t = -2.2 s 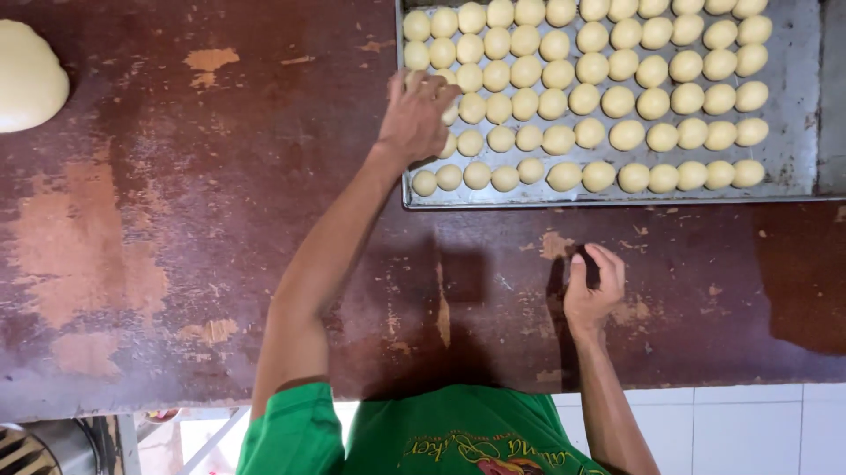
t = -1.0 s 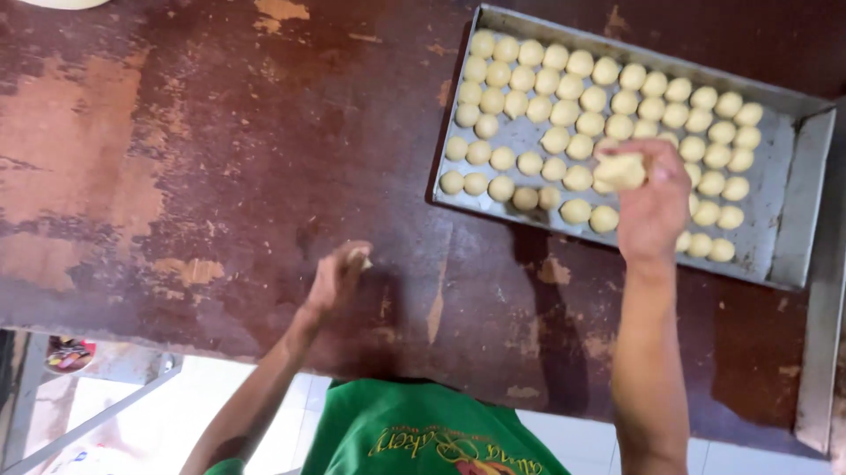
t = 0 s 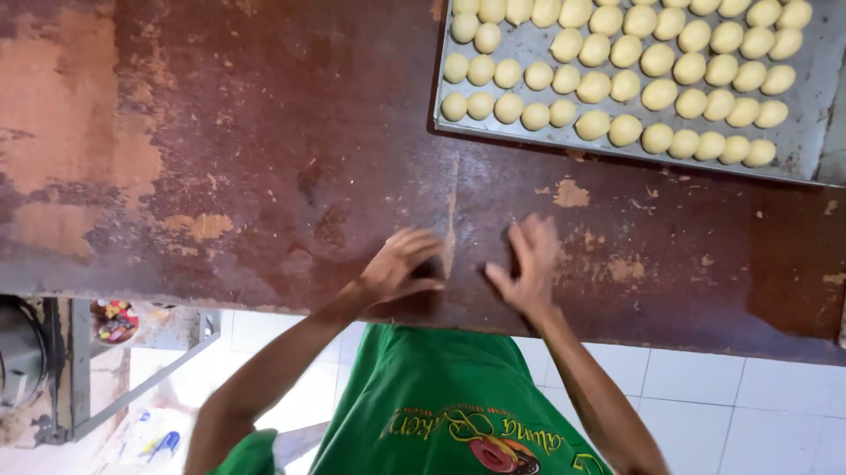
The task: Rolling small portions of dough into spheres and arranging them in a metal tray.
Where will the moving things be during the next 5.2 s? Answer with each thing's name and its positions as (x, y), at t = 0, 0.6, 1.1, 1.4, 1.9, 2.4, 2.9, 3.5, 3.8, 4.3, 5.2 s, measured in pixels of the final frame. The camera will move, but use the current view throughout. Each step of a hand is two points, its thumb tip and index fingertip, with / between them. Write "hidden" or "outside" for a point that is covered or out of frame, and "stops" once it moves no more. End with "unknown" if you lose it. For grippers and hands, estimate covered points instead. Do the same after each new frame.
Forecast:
small dough ball: (400, 251) (355, 253) (358, 244) (378, 262) (362, 249) (371, 215) (375, 199) (388, 247) (373, 209) (396, 215) (372, 239)
small dough ball: (534, 264) (543, 272) (551, 272) (531, 279) (555, 274) (561, 252) (562, 226) (520, 258) (558, 225) (540, 227) (559, 216)
left hand: (434, 281)/(435, 240) (380, 268)/(386, 252) (372, 254)/(379, 236) (402, 276)/(406, 263) (380, 256)/(384, 241) (399, 226)/(396, 213) (407, 213)/(401, 196) (425, 250)/(421, 224) (419, 214)/(409, 197) (442, 219)/(439, 197) (382, 250)/(372, 219)
right hand: (500, 261)/(526, 228) (528, 286)/(531, 275) (530, 268)/(545, 255) (506, 280)/(510, 270) (546, 270)/(552, 262) (550, 243)/(558, 238) (541, 218)/(555, 208) (507, 236)/(519, 223) (537, 209)/(548, 200) (525, 215)/(535, 206) (558, 221)/(570, 202)

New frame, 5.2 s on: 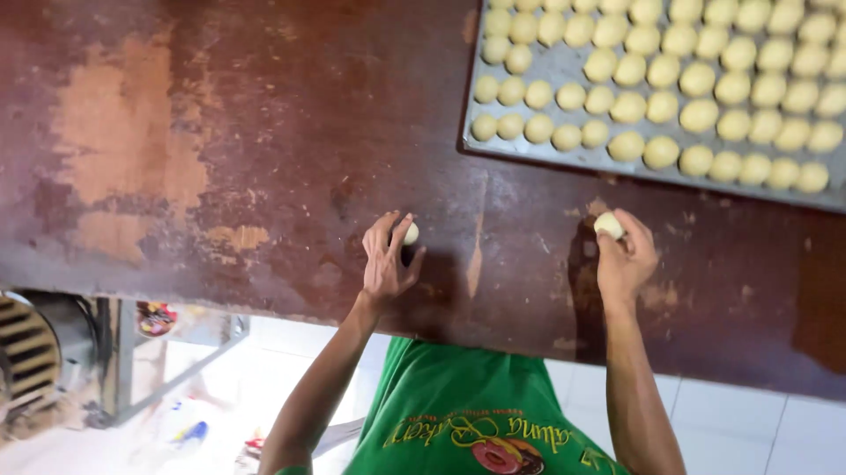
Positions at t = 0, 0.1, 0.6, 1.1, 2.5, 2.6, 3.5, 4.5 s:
small dough ball: (408, 234) (412, 229) (412, 229) (438, 232) (603, 51) stops
small dough ball: (608, 226) (611, 173) (557, 66) (569, 54) stops
small dough ball: (600, 65) (600, 65) (600, 65) (600, 65) (607, 61) (625, 51) (632, 261) (622, 291)
small dough ball: (599, 102) (599, 102) (599, 102) (599, 102) (599, 102) (599, 102) (637, 79) (449, 246)
left hand: (417, 245)/(409, 214) (423, 245)/(405, 209) (420, 245)/(402, 205) (443, 248)/(430, 210) (475, 237)/(458, 210) (475, 238)/(459, 211) (637, 97)/(661, 68) (464, 231)/(455, 259)
right hand: (603, 230)/(619, 211) (603, 180)/(620, 157) (548, 74)/(557, 46) (441, 245)/(443, 215) (617, 54)/(616, 38) (638, 44)/(631, 35) (632, 267)/(657, 249) (632, 279)/(620, 282)

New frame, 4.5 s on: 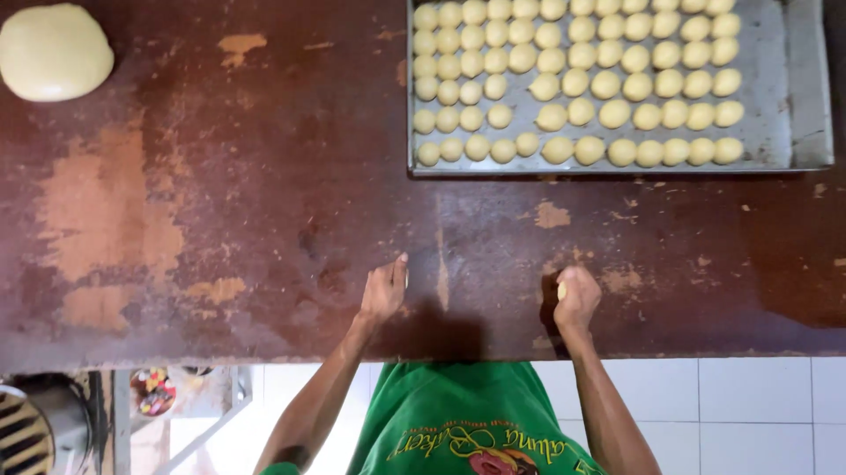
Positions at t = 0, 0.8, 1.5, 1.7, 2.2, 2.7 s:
small dough ball: (563, 289) (506, 276) (509, 248) (504, 281) (507, 270) (492, 262)
small dough ball: (400, 277) (399, 289) (393, 247) (400, 286) (386, 270) (407, 248)
left hand: (402, 257)/(401, 285) (402, 315)/(412, 292) (430, 259)/(426, 236) (424, 297)/(430, 276) (409, 283)/(415, 268) (417, 257)/(400, 225)
right hand: (568, 275)/(559, 281) (493, 301)/(498, 286) (475, 244)/(491, 221) (481, 275)/(484, 261) (477, 267)/(480, 261) (478, 276)/(476, 256)

